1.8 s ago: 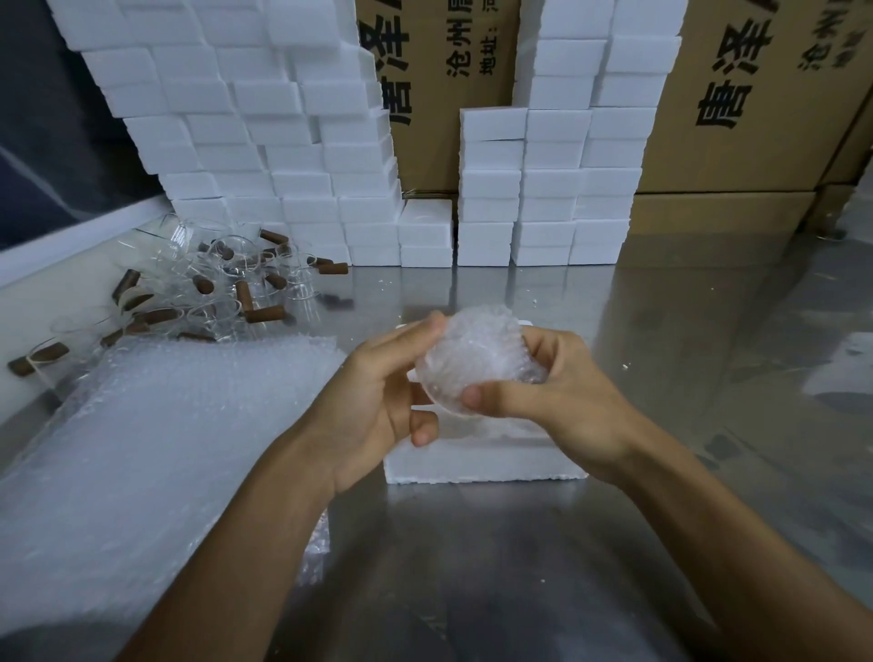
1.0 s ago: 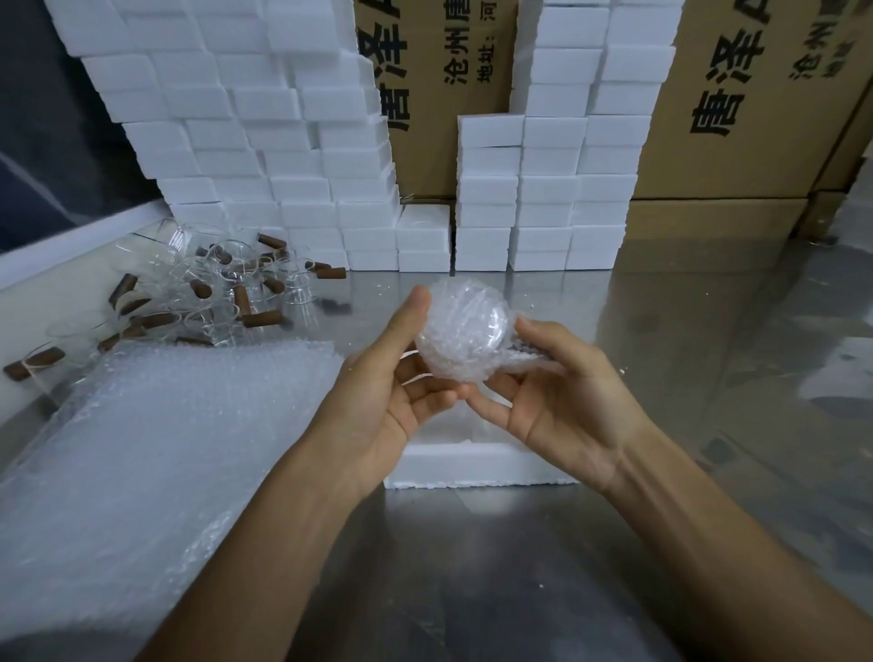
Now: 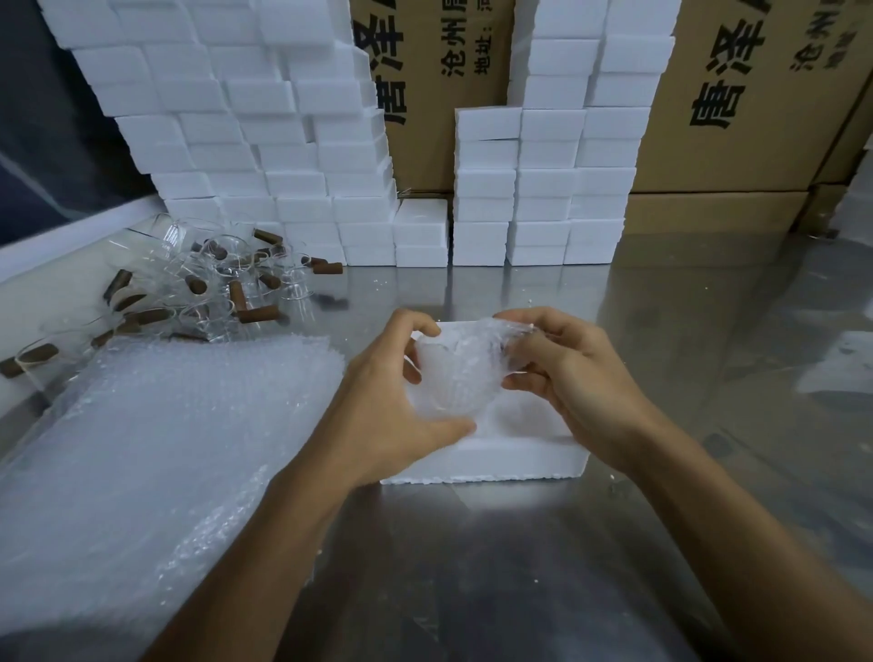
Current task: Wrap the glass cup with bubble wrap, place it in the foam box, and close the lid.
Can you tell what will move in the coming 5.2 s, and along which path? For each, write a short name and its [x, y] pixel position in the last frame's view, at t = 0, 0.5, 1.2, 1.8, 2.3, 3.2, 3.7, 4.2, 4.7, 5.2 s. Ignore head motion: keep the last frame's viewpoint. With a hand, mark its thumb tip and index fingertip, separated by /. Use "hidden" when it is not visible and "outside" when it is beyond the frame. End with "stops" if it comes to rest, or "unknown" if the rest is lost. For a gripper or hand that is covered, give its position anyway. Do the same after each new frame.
bubble-wrapped glass cup with wooden handle: [464, 366] [451, 384] [460, 385] [470, 388] [471, 385] hidden hidden hidden hidden hidden
white foam box base: [491, 448] [491, 448] [491, 448] [491, 448] [491, 448] [491, 448] [496, 430] [487, 428] stops
white foam box lid: [467, 329] [467, 329] [467, 329] [467, 329] [482, 305] [508, 375] [482, 360] stops
left hand: [481, 424]/[444, 336] [466, 427]/[439, 363] [480, 416]/[435, 342] [485, 396]/[441, 341] [410, 318]/[404, 303] [419, 351]/[398, 368] [395, 323]/[385, 337] [380, 336]/[387, 346] [383, 336]/[386, 343] [389, 334]/[389, 390]
right hand: [513, 349]/[491, 329] [488, 382]/[473, 358] [515, 372]/[507, 370] [527, 375]/[515, 377] [570, 308]/[568, 293] [578, 343]/[579, 347] [528, 336]/[524, 322] [522, 336]/[520, 316] stops

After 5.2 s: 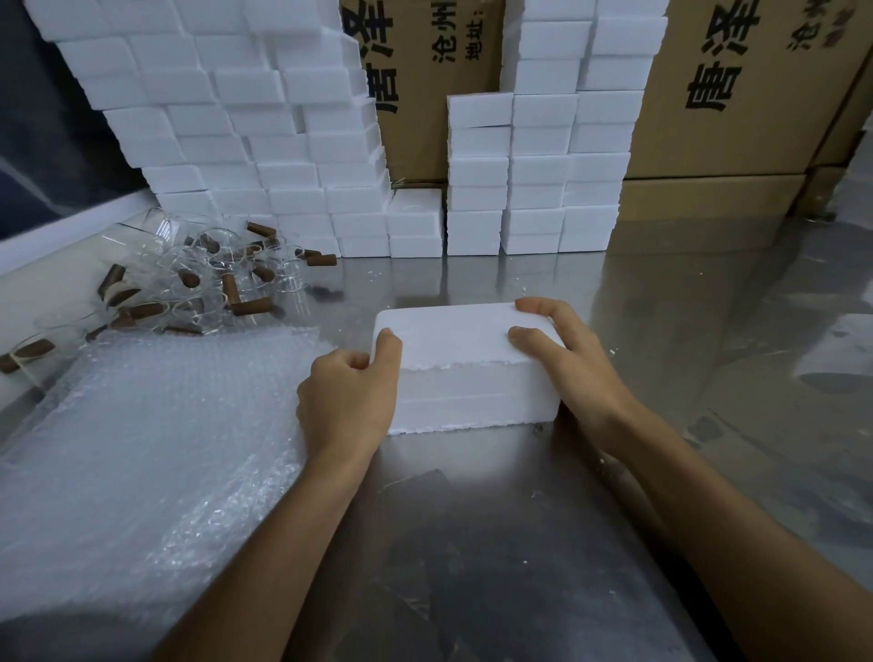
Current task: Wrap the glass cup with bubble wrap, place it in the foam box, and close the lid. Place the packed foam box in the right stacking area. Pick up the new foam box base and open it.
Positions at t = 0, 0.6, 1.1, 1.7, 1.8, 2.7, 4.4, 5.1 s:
white foam box base: [471, 410] [446, 402] [454, 331] [471, 67] [465, 61] [468, 97] [480, 77] [480, 77]
white foam box lid: [464, 347] [443, 338] [476, 277] [470, 5] [461, 5] [464, 49] [479, 40] [479, 40]
white foam box base: [416, 247] [416, 247] [416, 247] [416, 247] [416, 247] [416, 247] [404, 274] [467, 363]
white foam box lid: [416, 213] [416, 213] [416, 213] [416, 213] [416, 213] [416, 213] [417, 225] [454, 308]
left hand: [380, 323]/[381, 378] [391, 334]/[381, 340] [421, 254]/[424, 274] [451, 338]/[451, 355] [453, 338]/[451, 355] [472, 334]/[452, 352] [431, 355]/[436, 359] [380, 300]/[371, 306]
right hand: [515, 326]/[514, 302] [485, 360]/[491, 306] [535, 358]/[529, 239] [487, 122]/outside [479, 104]/outside [478, 89]/[473, 12] [392, 219]/[400, 266] [514, 293]/[516, 342]

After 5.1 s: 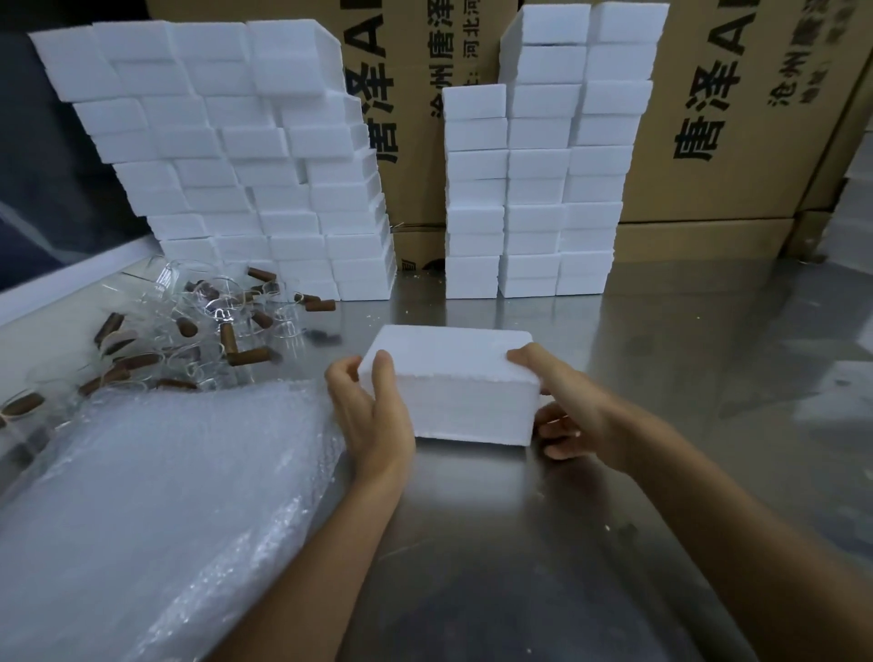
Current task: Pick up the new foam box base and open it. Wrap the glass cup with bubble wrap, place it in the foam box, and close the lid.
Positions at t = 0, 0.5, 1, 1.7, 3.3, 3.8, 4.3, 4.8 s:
white foam box base: [467, 418] [475, 451] [467, 484] stops
white foam box lid: [453, 363] [468, 390] [465, 375] [464, 391] [453, 399] stops
glass cup with wooden handle: [285, 315] [285, 315] [285, 315] [285, 315] [285, 315] [292, 315] [306, 319] [376, 303]
left hand: [378, 355]/[368, 360] [383, 384]/[389, 393] [387, 381]/[408, 393] [397, 398]/[395, 420] [412, 394]/[402, 392] unknown
right hand: [513, 350]/[516, 396] [546, 357]/[554, 394] [536, 368]/[513, 378] [527, 393]/[537, 424] [361, 347]/[369, 330] [318, 319]/[319, 306] [338, 320]/[340, 311] [414, 299]/[415, 304]

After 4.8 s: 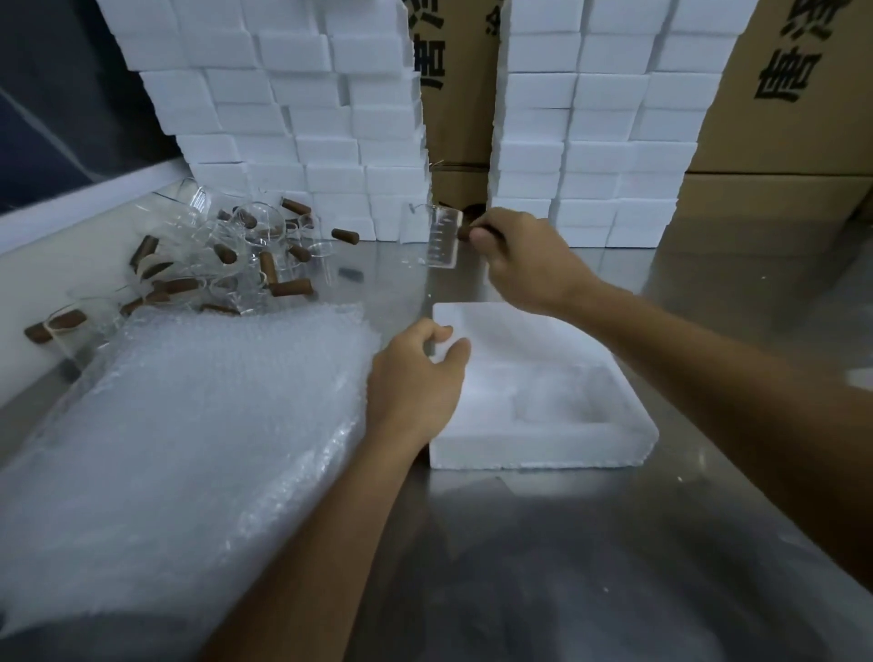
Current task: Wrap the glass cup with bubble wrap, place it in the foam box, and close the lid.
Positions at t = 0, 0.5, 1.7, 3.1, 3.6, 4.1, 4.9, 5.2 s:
glass cup with wooden handle: [432, 235] [572, 317] [621, 346] [678, 322] [727, 336] [701, 336] [710, 322] [712, 317]
bubble wrap sheet: hidden hidden [206, 430] [309, 339] [400, 277] [402, 362] [416, 261] [444, 269]
left hand: [463, 333]/[456, 336] [475, 338]/[454, 285] [321, 360]/[309, 320] [418, 341]/[422, 366] [422, 321]/[468, 317] [454, 339]/[431, 353] [458, 364]/[499, 254] [465, 377]/[514, 262]
right hand: [477, 230]/[473, 239] [635, 309]/[603, 304] [583, 384]/[630, 298] [615, 351]/[689, 298] [659, 318]/[657, 322] [694, 295]/[643, 331] [684, 299]/[646, 316] [650, 359]/[628, 326]

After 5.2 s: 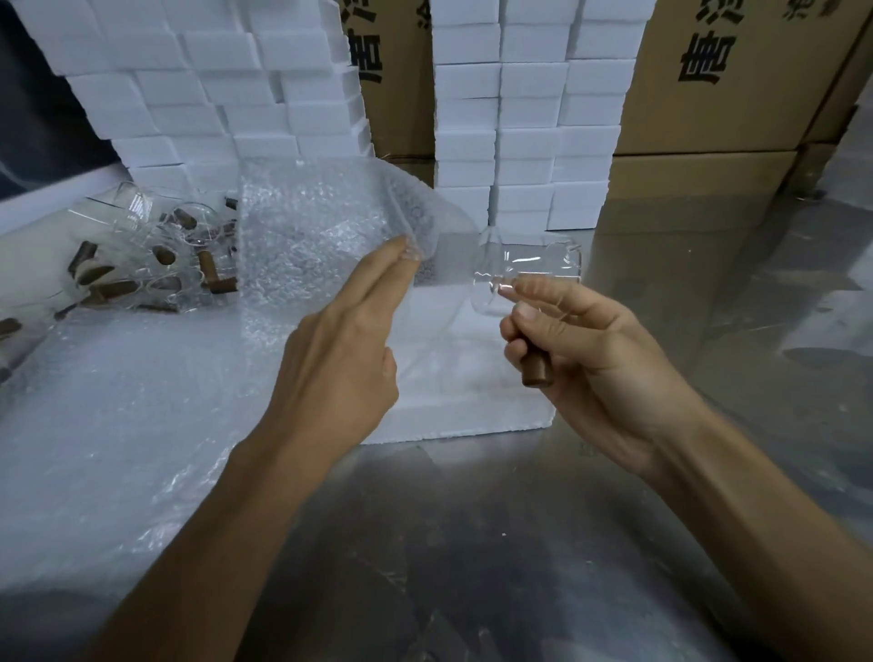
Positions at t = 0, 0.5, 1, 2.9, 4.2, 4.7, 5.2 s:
glass cup with wooden handle: [527, 274] [526, 245] [490, 297] hidden [406, 318] [409, 314] [383, 301]
bubble wrap sheet: [348, 252] [376, 249] [368, 225] [459, 245] [478, 343] [469, 334] [438, 315]
left hand: [380, 353]/[413, 243] [409, 382]/[458, 272] [419, 362]/[427, 222] [509, 397]/[532, 379] [416, 278]/[426, 295] [423, 291]/[388, 271] [410, 283]/[387, 278]
right hand: [518, 320]/[503, 293] [555, 251]/[530, 265] [521, 287]/[508, 313] unknown

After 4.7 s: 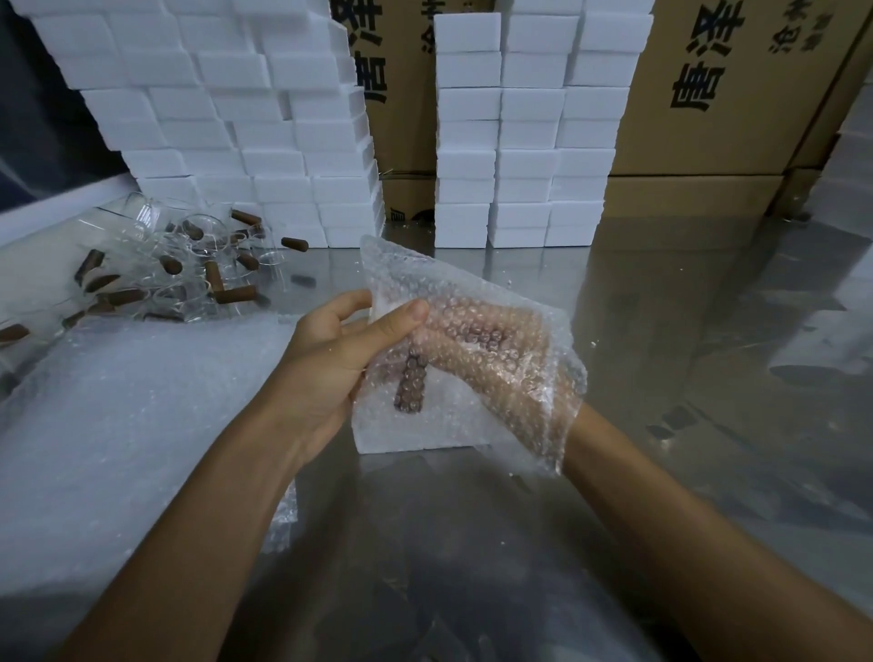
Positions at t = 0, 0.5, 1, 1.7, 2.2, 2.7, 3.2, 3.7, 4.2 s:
glass cup with wooden handle: [413, 328] [389, 315] [323, 286] [432, 320] [434, 340] [420, 351] [413, 350] [408, 355] [408, 356]
bubble wrap sheet: [471, 348] [441, 329] [382, 243] [490, 244] [459, 275] [431, 286] [420, 285] [408, 296] [389, 322]
left hand: [428, 307]/[393, 286] [416, 299]/[392, 292] [330, 258]/[334, 246] [456, 312]/[421, 287] [404, 290]/[425, 288] [332, 292]/[361, 297] [383, 296]/[382, 279] [372, 283]/[378, 276] [368, 276]/[386, 265]

